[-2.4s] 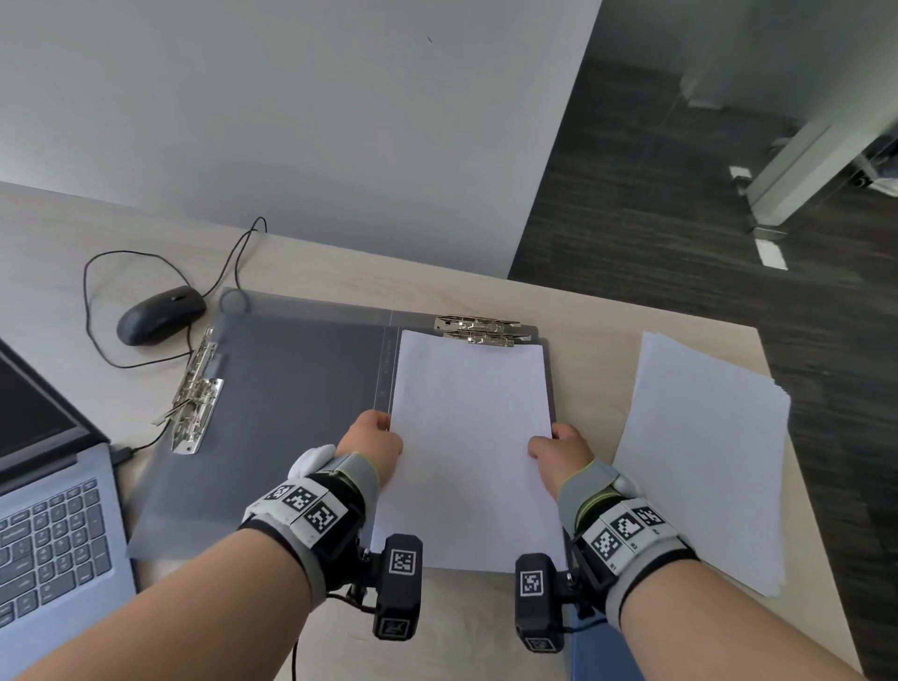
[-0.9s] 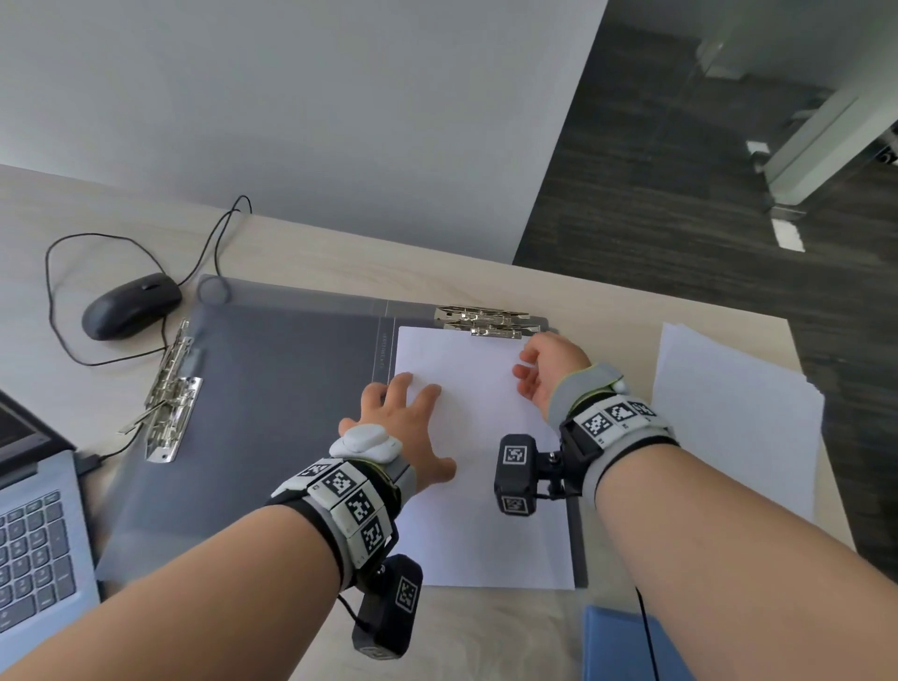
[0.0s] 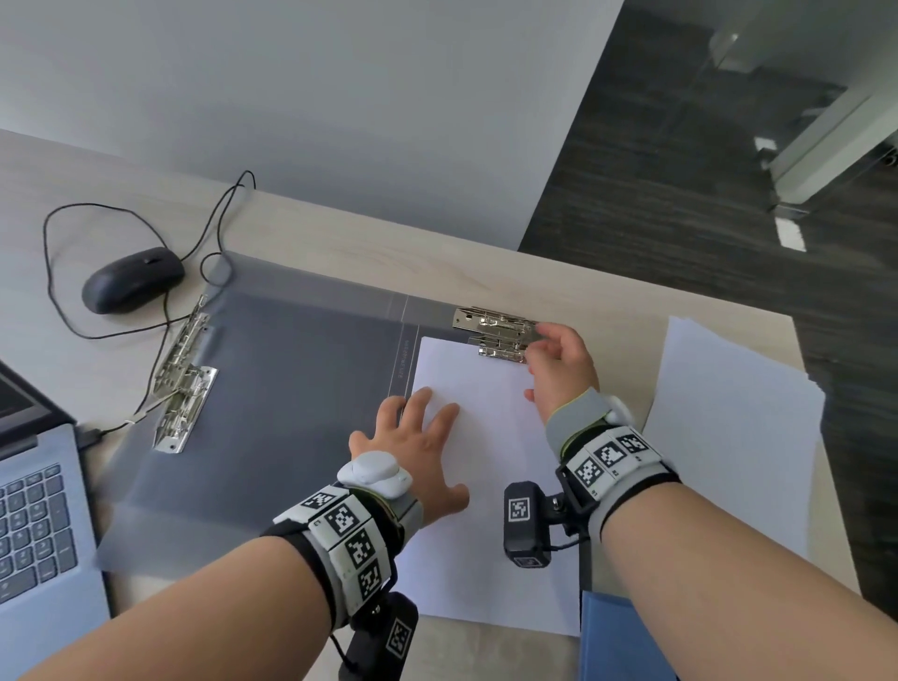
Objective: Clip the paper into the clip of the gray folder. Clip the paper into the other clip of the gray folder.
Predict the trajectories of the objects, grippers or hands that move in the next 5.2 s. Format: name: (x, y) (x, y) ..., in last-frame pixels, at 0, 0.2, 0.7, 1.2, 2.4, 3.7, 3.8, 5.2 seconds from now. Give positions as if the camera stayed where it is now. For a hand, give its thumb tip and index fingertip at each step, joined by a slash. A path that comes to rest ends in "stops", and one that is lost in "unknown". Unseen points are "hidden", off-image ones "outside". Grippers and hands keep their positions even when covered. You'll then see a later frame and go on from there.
white paper sheets: (732, 435) (732, 435) (732, 435) (732, 435) (826, 496) (866, 532) (867, 534) outside
left hand: (466, 484)/(456, 400) (466, 484)/(456, 400) (467, 485)/(456, 401) (466, 486)/(455, 403) (666, 512)/(644, 436) (731, 601)/(739, 512) (731, 602)/(734, 505) (743, 583)/(748, 592)
right hand: (536, 350)/(531, 328) (514, 354)/(505, 319) (503, 379)/(476, 325) (490, 386)/(476, 332) (837, 594)/(858, 608) (892, 593)/(878, 583) outside/(884, 592) (818, 616)/(812, 607)

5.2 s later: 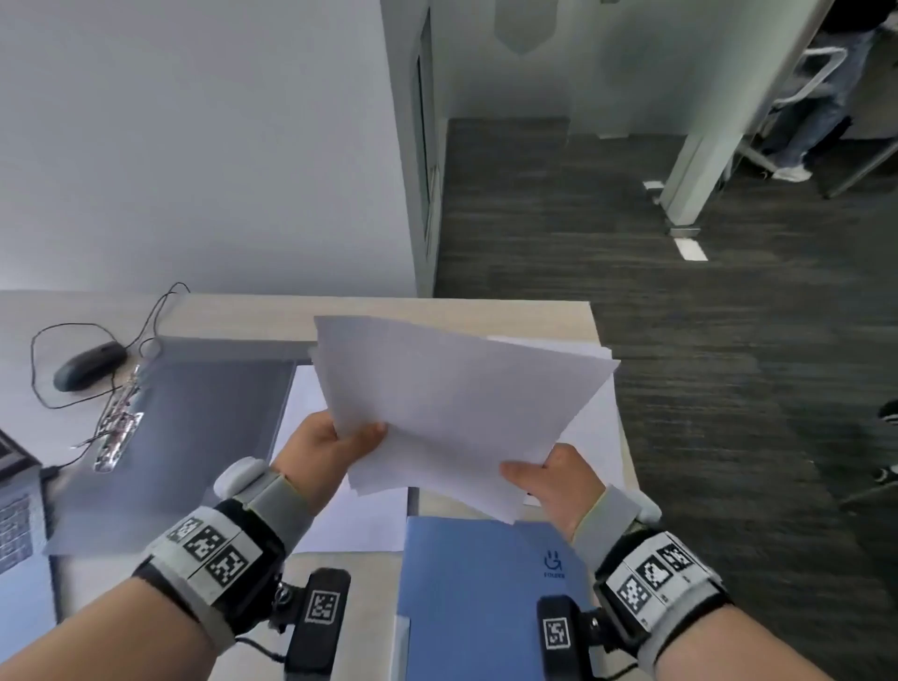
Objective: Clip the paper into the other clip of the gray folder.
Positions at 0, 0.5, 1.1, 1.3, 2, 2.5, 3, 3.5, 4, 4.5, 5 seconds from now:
gray clip folder with label: (253, 442) (253, 442) (196, 454) (189, 462) (316, 457) (314, 458) (318, 460) (323, 464) (322, 464) (260, 463) (356, 431)
white paper sheets: (456, 410) (351, 421) (224, 457) (207, 456) (196, 471) (188, 479) (188, 486) (194, 486) (179, 488) (87, 462) hidden
left hand: (392, 428)/(395, 432) (302, 438)/(306, 435) (75, 477)/(70, 454) (94, 501)/(89, 463) (110, 447)/(111, 454) (97, 483)/(118, 461) (107, 498)/(116, 486) (131, 513)/(115, 496) (125, 516)/(109, 506) (45, 414)/(54, 405) (274, 493)/(276, 465)
right hand: (500, 464)/(492, 458) (406, 444)/(400, 426) (288, 459)/(280, 450) (271, 455)/(264, 445) (264, 465)/(255, 455) (254, 470)/(255, 461) (255, 465)/(278, 436) (256, 473)/(282, 441) (248, 479)/(272, 444) (189, 461)/(203, 454) (348, 457)/(321, 437)

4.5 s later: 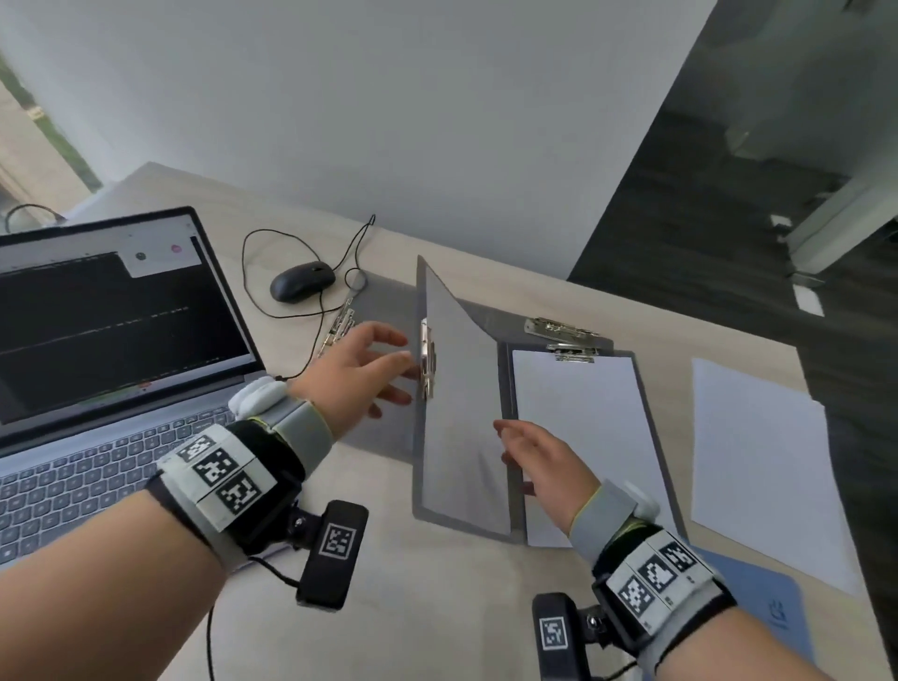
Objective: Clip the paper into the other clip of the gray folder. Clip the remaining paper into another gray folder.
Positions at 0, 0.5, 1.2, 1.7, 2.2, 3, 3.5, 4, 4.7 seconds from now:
gray clip folder with label: (508, 435) (568, 420) (535, 437) (493, 397) (587, 515) (588, 621) (581, 626) stops
white paper sheets: (765, 461) (765, 461) (765, 461) (765, 461) (765, 461) (765, 461) (741, 464) (751, 480) (755, 460)
left hand: (405, 349)/(406, 340) (550, 476)/(532, 444) (542, 482)/(511, 479) (526, 461)/(503, 451) (664, 630)/(629, 556) (656, 589)/(626, 601) (726, 492)/(694, 455) (734, 519)/(714, 457) (755, 421)/(751, 432)
right hand: (503, 428)/(492, 420) (693, 477)/(663, 448) (655, 527)/(658, 513) (640, 513)/(632, 500) (803, 553)/(775, 576) (833, 597)/(836, 672) (861, 551)/(855, 540) (857, 540)/(839, 526) (874, 538)/(876, 524)

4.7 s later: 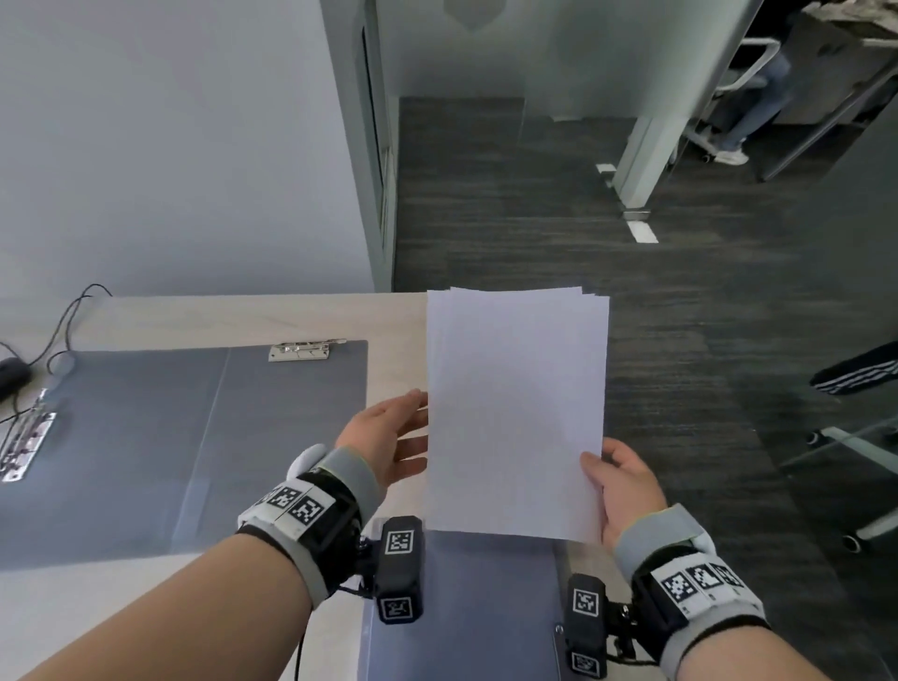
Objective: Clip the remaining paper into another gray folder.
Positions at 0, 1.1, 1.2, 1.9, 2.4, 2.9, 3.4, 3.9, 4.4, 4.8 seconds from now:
white paper sheets: (516, 413) (362, 497) (338, 505) (270, 466) (203, 377) (219, 435) (267, 453) (273, 438) stops
left hand: (421, 392)/(435, 401) (258, 503)/(279, 489) (232, 515)/(252, 501) (52, 548)/(45, 530) (119, 429)/(121, 420) (145, 462)/(172, 439) (193, 459)/(215, 444) (214, 434)/(214, 418) (257, 457)/(255, 398) (267, 463)/(265, 406)
right hand: (581, 459)/(576, 446) (457, 521)/(450, 510) (436, 523)/(427, 515) (335, 499)/(325, 498) (290, 452)/(266, 432) (289, 450)/(290, 431) (346, 454)/(337, 449) (351, 429)/(344, 420) (331, 375)/(340, 361) (331, 344)/(349, 327)

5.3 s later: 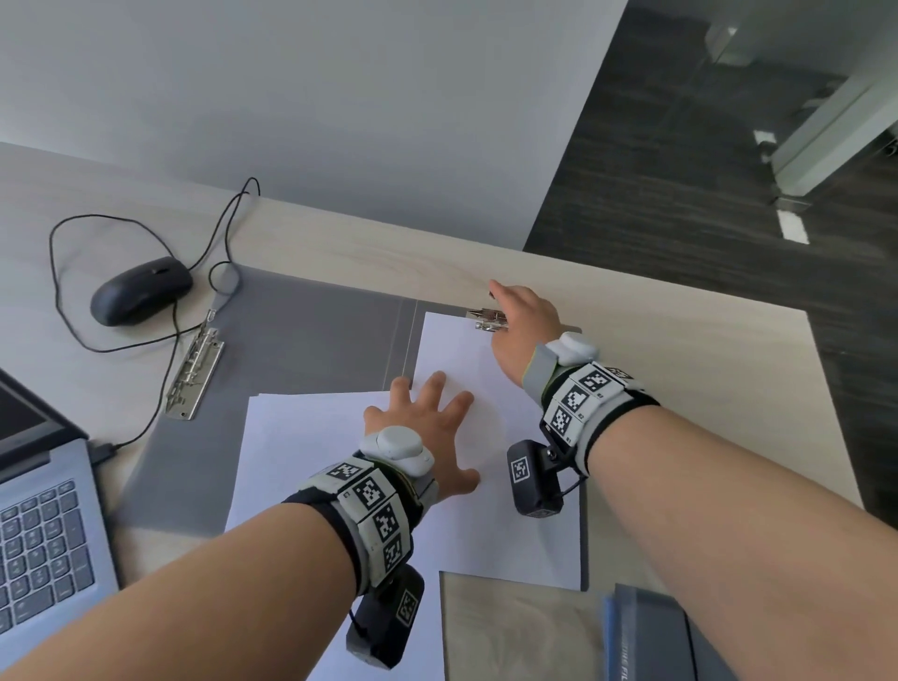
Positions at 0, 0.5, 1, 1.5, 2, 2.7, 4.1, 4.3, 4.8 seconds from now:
gray clip folder: (376, 382) (376, 382) (376, 382) (376, 382) (376, 382) (376, 382) (376, 382) (376, 382) (438, 447)
white paper sheets: (323, 527) (323, 527) (323, 527) (323, 527) (336, 559) (272, 566) (332, 477) (379, 480) (417, 464)
left hand: (481, 473)/(471, 392) (479, 471)/(469, 393) (477, 457)/(464, 385) (307, 515)/(278, 460) (256, 616)/(212, 574) (139, 663)/(157, 621) (203, 516)/(202, 493) (180, 503)/(176, 446) (230, 572)/(256, 541)
right hand: (509, 325)/(494, 282) (492, 360)/(466, 308) (492, 363)/(489, 313) (445, 588)/(420, 557) (448, 631)/(433, 606) (371, 652)/(359, 642) (396, 507)/(364, 490) (441, 495)/(418, 475) (476, 462)/(463, 449)

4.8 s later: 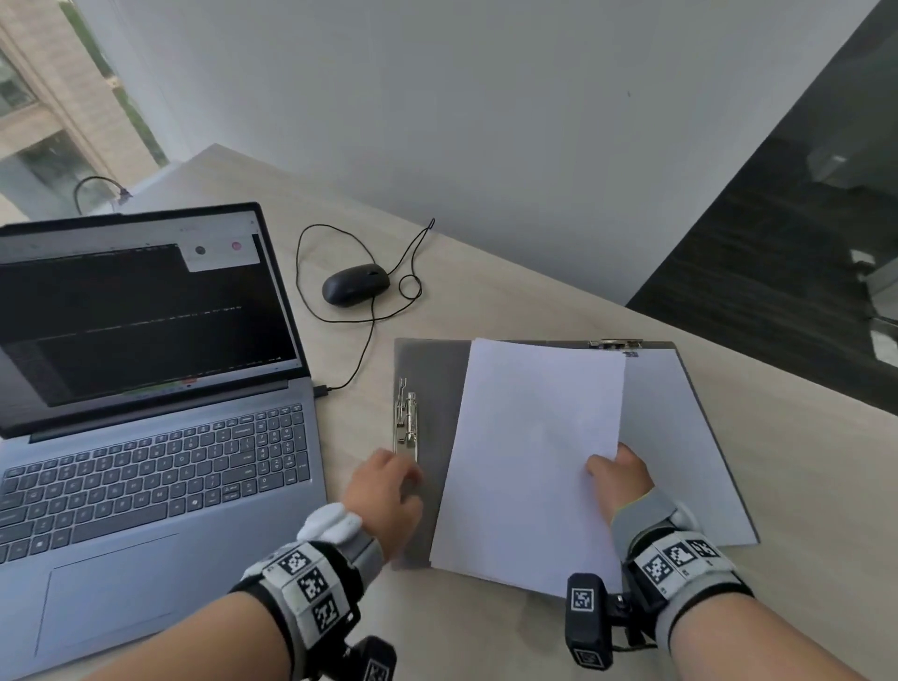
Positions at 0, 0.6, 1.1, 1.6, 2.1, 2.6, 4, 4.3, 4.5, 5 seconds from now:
white paper sheets: (530, 463) (492, 458) (490, 455) (484, 454) stops
left hand: (410, 495)/(425, 480) (405, 477)/(401, 418) (408, 482)/(402, 415) (386, 475)/(400, 414) (391, 462)/(392, 409) (380, 410)/(405, 384) (406, 454)/(390, 432) (404, 456)/(387, 443) (408, 460)/(388, 444) (408, 464)/(396, 459)
right hand: (596, 466)/(586, 454) (549, 441)/(541, 433) (547, 433)/(543, 427) (538, 436)/(531, 427) (553, 424)/(542, 418) (553, 433)/(549, 417) (545, 434)/(545, 410) (540, 447)/(545, 420) (544, 452)/(549, 424) (539, 457)/(544, 426)

